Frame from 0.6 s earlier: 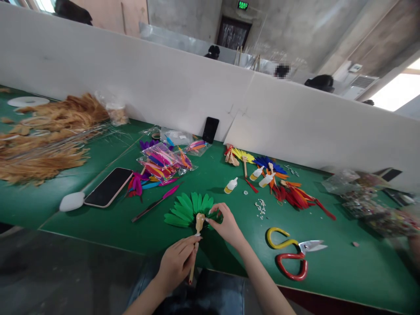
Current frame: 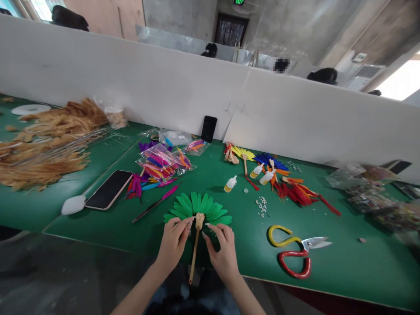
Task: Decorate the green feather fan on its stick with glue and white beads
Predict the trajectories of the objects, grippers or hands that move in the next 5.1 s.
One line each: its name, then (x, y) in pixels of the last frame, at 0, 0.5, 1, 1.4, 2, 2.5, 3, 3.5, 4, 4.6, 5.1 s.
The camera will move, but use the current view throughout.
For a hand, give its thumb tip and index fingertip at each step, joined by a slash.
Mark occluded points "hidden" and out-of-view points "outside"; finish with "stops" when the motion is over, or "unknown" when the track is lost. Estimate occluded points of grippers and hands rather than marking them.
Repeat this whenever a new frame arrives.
left hand: (189, 228)/(195, 219) (188, 228)/(195, 219) (188, 228)/(194, 220) (196, 218)/(191, 235) (208, 235)/(207, 247) (205, 239)/(206, 246) (204, 238)/(207, 240) (197, 226)/(194, 235) (204, 223)/(199, 227) (195, 216)/(190, 224) (191, 231)/(192, 230)
right hand: (209, 237)/(207, 226) (202, 249)/(197, 236) (199, 259)/(191, 242) (212, 243)/(209, 237) (214, 229)/(209, 244) (214, 234)/(208, 249) (214, 233)/(207, 248) (216, 230)/(211, 242) (221, 229)/(216, 236) stops

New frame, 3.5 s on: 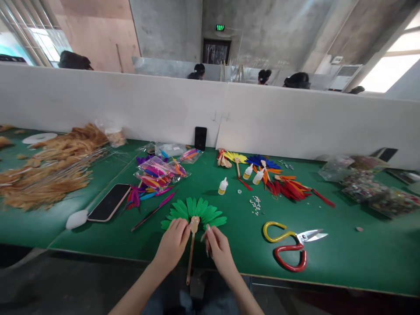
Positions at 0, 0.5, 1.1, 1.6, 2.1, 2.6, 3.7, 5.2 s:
green feather fan on a wooden stick: (195, 220) (196, 219) (196, 220) (195, 220) (196, 219) (196, 219) (196, 219) (186, 211)
left hand: (190, 226)/(189, 236) (199, 225)/(195, 229) (190, 218)/(185, 226) (187, 233)/(188, 232) (189, 231)/(194, 230) (191, 232)/(194, 230) (191, 236)/(192, 233) (184, 237)/(178, 251)
right hand: (208, 228)/(205, 241) (213, 228)/(210, 235) (213, 228)/(211, 237) (213, 229)/(210, 238) (213, 229)/(211, 238) (213, 229)/(211, 238) (214, 229)/(211, 238) (201, 239)/(200, 235)

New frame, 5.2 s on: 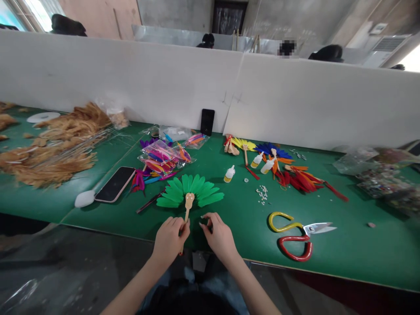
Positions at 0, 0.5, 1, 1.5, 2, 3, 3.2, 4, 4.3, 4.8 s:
green feather fan on a wooden stick: (190, 197) (189, 197) (189, 196) (198, 199) stops
left hand: (188, 222)/(182, 235) (187, 222)/(180, 235) (186, 219)/(181, 232) (197, 221)/(192, 232) (200, 214)/(197, 220) (203, 214)/(203, 217) (203, 215)/(201, 220) (201, 200)/(198, 202) (201, 199)/(198, 203) (194, 193)/(193, 198)
right hand: (205, 225)/(204, 220) (201, 220)/(206, 220) (200, 214)/(203, 219) (211, 205)/(213, 221) (201, 208)/(199, 219) (202, 209)/(205, 221) (202, 208)/(204, 220) (205, 219)/(209, 233) stops

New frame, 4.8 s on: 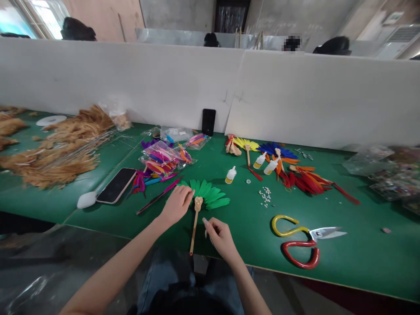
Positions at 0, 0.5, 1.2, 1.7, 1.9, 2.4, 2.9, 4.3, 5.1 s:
left hand: (194, 195)/(193, 200) (190, 211)/(197, 203) (190, 210)/(197, 205) (190, 212)/(197, 205) (190, 212)/(197, 205) (190, 212)/(197, 206) (190, 212)/(197, 206) (187, 207)/(193, 199) (190, 210)/(195, 203)

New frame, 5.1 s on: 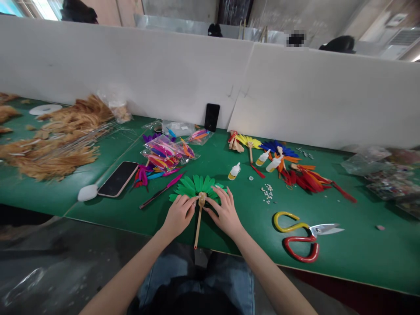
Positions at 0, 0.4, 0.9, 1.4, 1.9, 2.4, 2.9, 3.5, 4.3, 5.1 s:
right hand: (208, 207)/(205, 198) (208, 208)/(205, 198) (208, 208)/(205, 199) (207, 208)/(204, 198) (207, 208)/(204, 197) (207, 207)/(204, 197) (207, 208)/(204, 198) (207, 207)/(204, 197) (207, 208)/(204, 199) (213, 198)/(216, 200)

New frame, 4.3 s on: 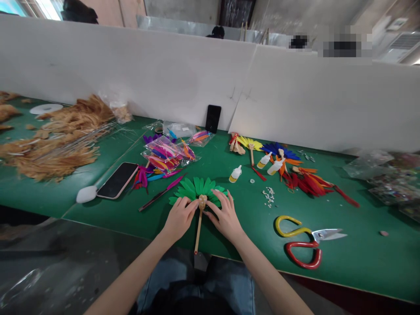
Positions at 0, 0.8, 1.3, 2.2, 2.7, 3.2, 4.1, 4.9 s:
left hand: (195, 208)/(200, 200) (192, 203)/(195, 199) (200, 192)/(197, 198) stops
right hand: (208, 211)/(204, 202) (214, 202)/(216, 204) (206, 196)/(209, 204) stops

